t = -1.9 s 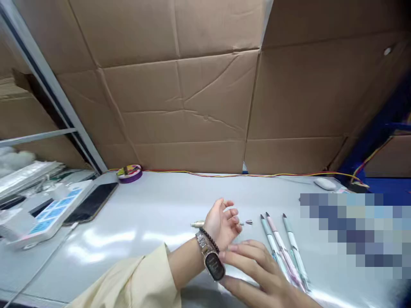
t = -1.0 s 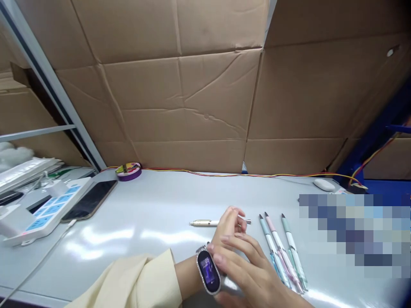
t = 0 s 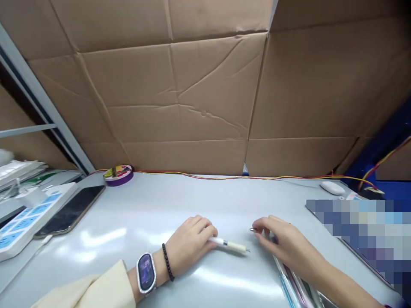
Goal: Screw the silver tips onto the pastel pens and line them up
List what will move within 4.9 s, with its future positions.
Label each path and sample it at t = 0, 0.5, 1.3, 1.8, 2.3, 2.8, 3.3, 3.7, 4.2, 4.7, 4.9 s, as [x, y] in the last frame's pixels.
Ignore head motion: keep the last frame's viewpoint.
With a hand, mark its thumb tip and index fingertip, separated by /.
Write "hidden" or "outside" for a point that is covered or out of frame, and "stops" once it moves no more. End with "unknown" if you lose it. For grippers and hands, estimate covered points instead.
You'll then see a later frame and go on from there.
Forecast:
cream and white pen: [222, 242] [221, 232] [224, 238] [224, 244] [223, 244] [223, 246] [225, 247] [224, 245] [224, 245] [234, 243] [232, 242]
silver pen tip: [252, 229] [264, 227] [252, 236] [252, 242] [252, 243] [253, 246] [255, 248] [254, 247] [251, 247] [253, 240] [253, 239]
left hand: [216, 240]/[215, 242] [213, 234]/[214, 238] [216, 240]/[217, 244] [218, 245]/[218, 248] [218, 247]/[219, 248] [219, 249]/[219, 250] [221, 252]/[221, 251] [220, 248]/[220, 247] [209, 237]/[218, 243] [231, 252]/[226, 246] [224, 251]/[225, 246]
right hand: [258, 231]/[253, 234] [267, 231]/[263, 240] [257, 239]/[252, 237] [250, 244]/[249, 248] [250, 244]/[258, 264] [252, 241]/[260, 263] [252, 238]/[268, 266] [252, 239]/[271, 268] [252, 237]/[253, 247] [190, 300]/[169, 292] [195, 294]/[177, 281]

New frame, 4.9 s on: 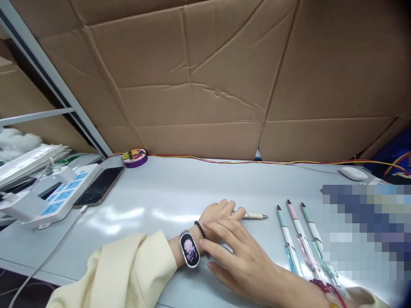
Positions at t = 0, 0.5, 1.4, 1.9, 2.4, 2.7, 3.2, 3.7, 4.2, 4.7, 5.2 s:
cream and white pen: [249, 216] [247, 214] [246, 213] [245, 213] [245, 214] [245, 211] [246, 212] [247, 214] [238, 212] [247, 223] [226, 198]
blue and white pen: [288, 241] [288, 241] [288, 241] [288, 241] [288, 241] [288, 241] [288, 241] [288, 241] [288, 241] [276, 243] [235, 207]
pink and white pen: [302, 239] [302, 239] [302, 239] [302, 239] [302, 239] [302, 239] [302, 239] [302, 239] [302, 239] [285, 239] [253, 216]
green and white pen: [318, 241] [318, 241] [318, 241] [318, 241] [318, 241] [318, 241] [318, 241] [318, 241] [318, 241] [312, 245] [258, 221]
silver pen tip: [265, 216] [264, 214] [264, 213] [263, 213] [264, 214] [264, 211] [268, 212] [262, 207] [256, 202] [263, 209] [250, 203]
silver pen tip: [289, 202] [289, 202] [289, 202] [289, 202] [289, 202] [289, 202] [289, 202] [289, 202] [289, 202] [267, 201] hidden
silver pen tip: [279, 207] [279, 207] [279, 207] [279, 207] [279, 207] [279, 207] [279, 207] [279, 207] [279, 207] [265, 207] [261, 208]
left hand: [237, 226]/[238, 222] [232, 217]/[237, 215] [229, 214]/[236, 215] [229, 214]/[235, 215] [232, 217]/[235, 216] [234, 214]/[237, 210] [238, 215]/[240, 212] [239, 218]/[240, 215] [230, 216]/[235, 210] [244, 228]/[246, 217] [246, 230]/[242, 227]
right hand: [215, 255]/[199, 244] [203, 279]/[187, 260] [200, 282]/[189, 260] [201, 283]/[188, 257] [205, 276]/[191, 243] [253, 210]/[245, 197] [265, 213]/[258, 211] [265, 203]/[270, 217] [295, 190]/[291, 186] [274, 213]/[275, 212] [251, 215]/[264, 225]

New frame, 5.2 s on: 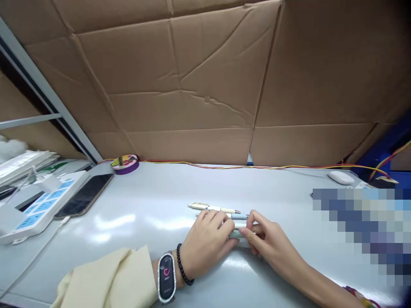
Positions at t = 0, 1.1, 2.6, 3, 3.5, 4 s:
silver pen tip: hidden [246, 232] [262, 214] [258, 212] stops
left hand: [235, 239]/[231, 236] [232, 236]/[239, 228] [229, 232]/[236, 223] [229, 233]/[235, 230] [231, 237]/[237, 233] [232, 236]/[233, 235]
right hand: [239, 224]/[252, 234] [246, 229]/[242, 231] [264, 214]/[263, 218] [263, 217]/[257, 211] [254, 233]/[249, 238] [260, 211]/[253, 208]

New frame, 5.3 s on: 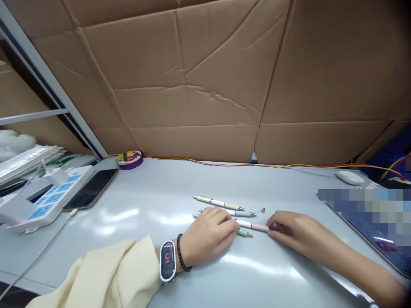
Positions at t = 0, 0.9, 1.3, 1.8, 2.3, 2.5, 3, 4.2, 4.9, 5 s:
pink and white pen: [245, 224] [249, 224] [264, 215] [217, 304] [209, 282] [229, 260] [259, 235] [246, 240] stops
silver pen tip: [272, 230] [280, 222] hidden hidden hidden hidden [268, 236] [261, 242] [256, 240] [257, 244]
left hand: [233, 231]/[237, 231] [240, 233]/[241, 220] [238, 230]/[240, 207] [233, 225]/[243, 211] [238, 234]/[241, 231] [235, 235]/[238, 235] [244, 242]/[251, 238] [238, 241]/[234, 241] [244, 254]/[244, 236] [242, 249]/[236, 241]
right hand: [271, 230]/[270, 233] [279, 212]/[290, 239] [284, 212]/[280, 223] [259, 278]/[249, 274] [238, 273]/[232, 276] [268, 249]/[261, 250] [261, 234]/[254, 232] [258, 243]/[257, 240] [259, 240]/[253, 241] [257, 245]/[255, 247]

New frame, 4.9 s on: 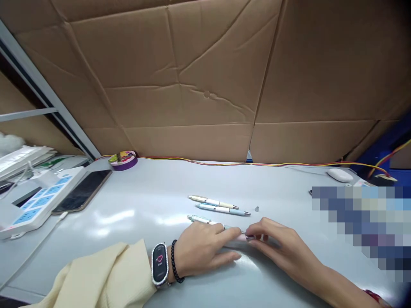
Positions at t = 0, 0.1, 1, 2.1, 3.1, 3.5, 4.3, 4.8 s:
blue and white pen: [222, 210] [222, 210] [222, 210] [222, 210] [222, 210] [223, 211] [236, 243] [240, 242]
pink and white pen: [239, 239] [238, 241] [233, 241] [226, 246] [230, 245] [218, 237] [187, 218] [187, 218]
silver pen tip: [250, 239] [250, 242] [243, 243] [265, 216] hidden hidden [264, 215] [264, 215]
silver pen tip: [247, 213] [247, 213] [247, 213] [247, 213] [247, 213] [248, 217] [252, 245] [250, 241]
left hand: [238, 253]/[238, 235] [237, 248]/[231, 240] [232, 247]/[221, 247] [233, 245]/[213, 253] [236, 248]/[219, 247] [231, 238]/[228, 237] [243, 249]/[234, 229] [241, 250]/[227, 241]
right hand: [253, 238]/[247, 240] [251, 243]/[248, 246] [251, 245]/[246, 250] [271, 217]/[266, 220] [256, 225]/[247, 217] [251, 215]/[249, 216] [253, 245]/[249, 248] [251, 243]/[245, 237]

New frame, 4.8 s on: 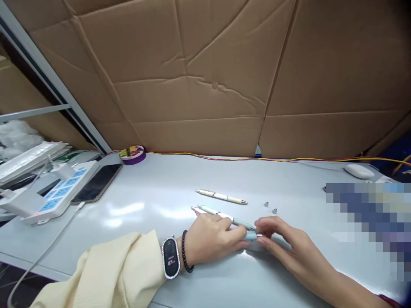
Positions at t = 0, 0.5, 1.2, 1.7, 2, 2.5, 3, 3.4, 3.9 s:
blue and white pen: [249, 235] [248, 234] [247, 233] [251, 233] [250, 230] [249, 229] [247, 247] [244, 243] [252, 250]
silver pen tip: [259, 235] [257, 233] [257, 233] [259, 231] [261, 227] [277, 204] stops
left hand: [250, 243]/[235, 234] [244, 238]/[237, 234] [244, 237]/[233, 234] [240, 232]/[252, 227] [239, 232]/[250, 225] [241, 235]/[250, 226] [249, 251]/[237, 243] [246, 247]/[241, 237] [248, 248]/[239, 247]
right hand: [261, 237]/[255, 231] [264, 238]/[258, 240] [261, 239]/[255, 239] [265, 234]/[259, 235] [269, 231]/[264, 233] [281, 212]/[278, 210] [279, 208]/[272, 200] [279, 205]/[272, 197] [283, 200]/[277, 190]

